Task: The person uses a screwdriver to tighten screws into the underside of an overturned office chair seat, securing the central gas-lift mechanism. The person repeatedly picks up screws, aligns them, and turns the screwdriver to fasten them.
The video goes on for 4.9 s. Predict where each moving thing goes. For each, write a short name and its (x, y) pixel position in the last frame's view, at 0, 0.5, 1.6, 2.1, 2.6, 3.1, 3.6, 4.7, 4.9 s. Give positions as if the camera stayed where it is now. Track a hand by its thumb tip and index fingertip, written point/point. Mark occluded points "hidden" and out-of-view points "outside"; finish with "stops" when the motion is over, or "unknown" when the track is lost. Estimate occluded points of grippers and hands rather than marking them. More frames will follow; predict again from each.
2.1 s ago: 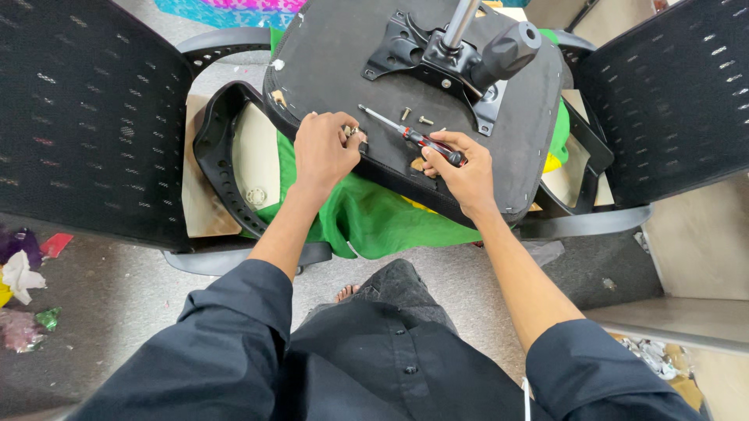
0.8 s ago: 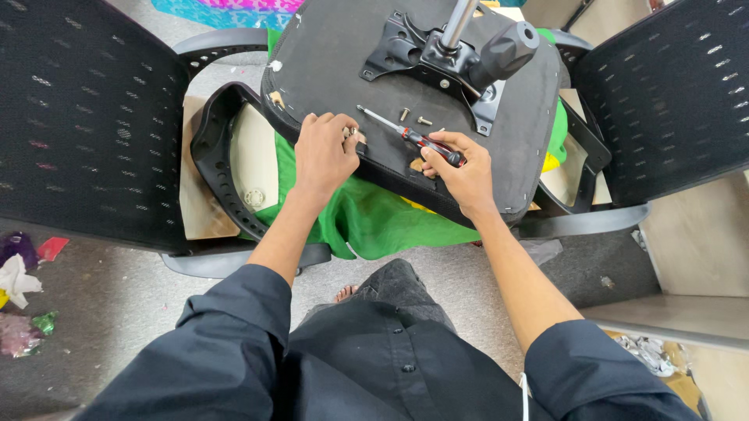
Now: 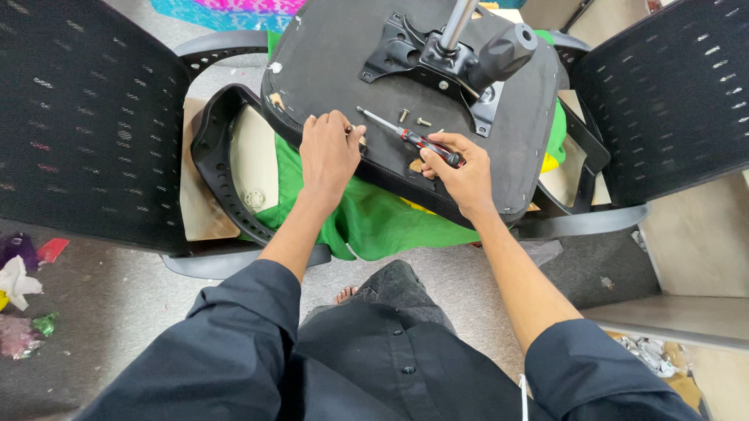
red and black screwdriver: (414, 139) (424, 129) (445, 118) (459, 115) (481, 137) (517, 139) (510, 139) (501, 132) (502, 134)
silver screw: (350, 131) (368, 125) (403, 130) (408, 122) stops
left hand: (361, 130)/(344, 135) (375, 128)/(367, 124) (407, 137)/(392, 111) (387, 123)/(384, 111) (408, 120)/(399, 96) (488, 143)/(446, 100) (477, 137)/(450, 115) (459, 138)/(437, 116) (461, 139)/(439, 116)
right hand: (425, 153)/(429, 139) (443, 144)/(445, 133) (465, 133)/(465, 127) (480, 135)/(483, 130) (514, 122)/(503, 119) (501, 116)/(496, 116) (498, 119)/(485, 106) (487, 112)/(467, 103) (488, 112)/(468, 103)

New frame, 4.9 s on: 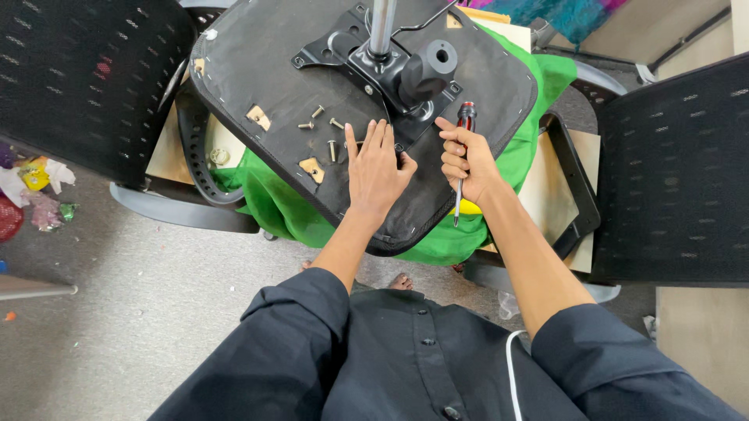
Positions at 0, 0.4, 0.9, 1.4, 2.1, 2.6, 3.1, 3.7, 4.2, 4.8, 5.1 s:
silver screw: (332, 150) (332, 150) (337, 140) (390, 130) (397, 133) stops
left hand: (402, 155)/(385, 125) (383, 158)/(377, 134) (338, 144)/(332, 137) (390, 130)/(393, 117) (404, 142)/(410, 124) (402, 139)/(397, 101) (398, 144)/(400, 116) (405, 138)/(398, 137) (411, 144)/(401, 125) (403, 136)/(406, 131) (409, 138)/(395, 129)
right hand: (446, 134)/(437, 119) (450, 125)/(452, 108) stops

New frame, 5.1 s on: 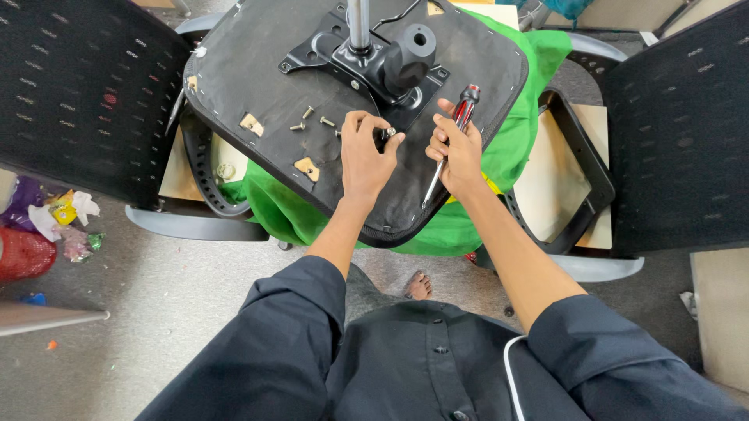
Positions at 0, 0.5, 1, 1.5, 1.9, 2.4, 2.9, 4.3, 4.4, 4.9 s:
red and black screwdriver: (453, 141) (453, 140) (452, 140) (449, 137) (454, 79) (416, 70) (413, 72) (406, 72) stops
right hand: (438, 118)/(441, 104) (438, 117)/(441, 103) (437, 117)/(439, 103) (478, 104)/(449, 105) (470, 60)/(476, 37) (416, 57)/(431, 21) (409, 61)/(421, 31) (400, 63)/(417, 26) (404, 61)/(417, 22) (399, 56)/(412, 22)

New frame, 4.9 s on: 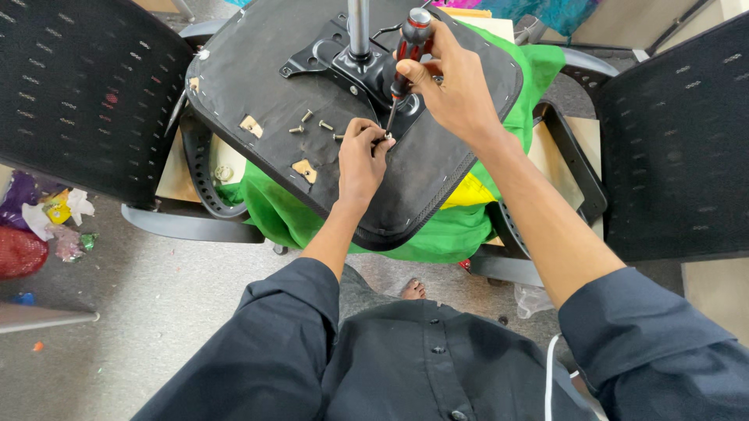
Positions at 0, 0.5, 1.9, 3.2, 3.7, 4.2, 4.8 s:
right hand: (398, 63)/(412, 32) (405, 62)/(423, 31) (385, 95)/(412, 82) (385, 91)/(399, 77) (384, 88)/(384, 60) (374, 86)/(394, 69) (378, 91)/(401, 66)

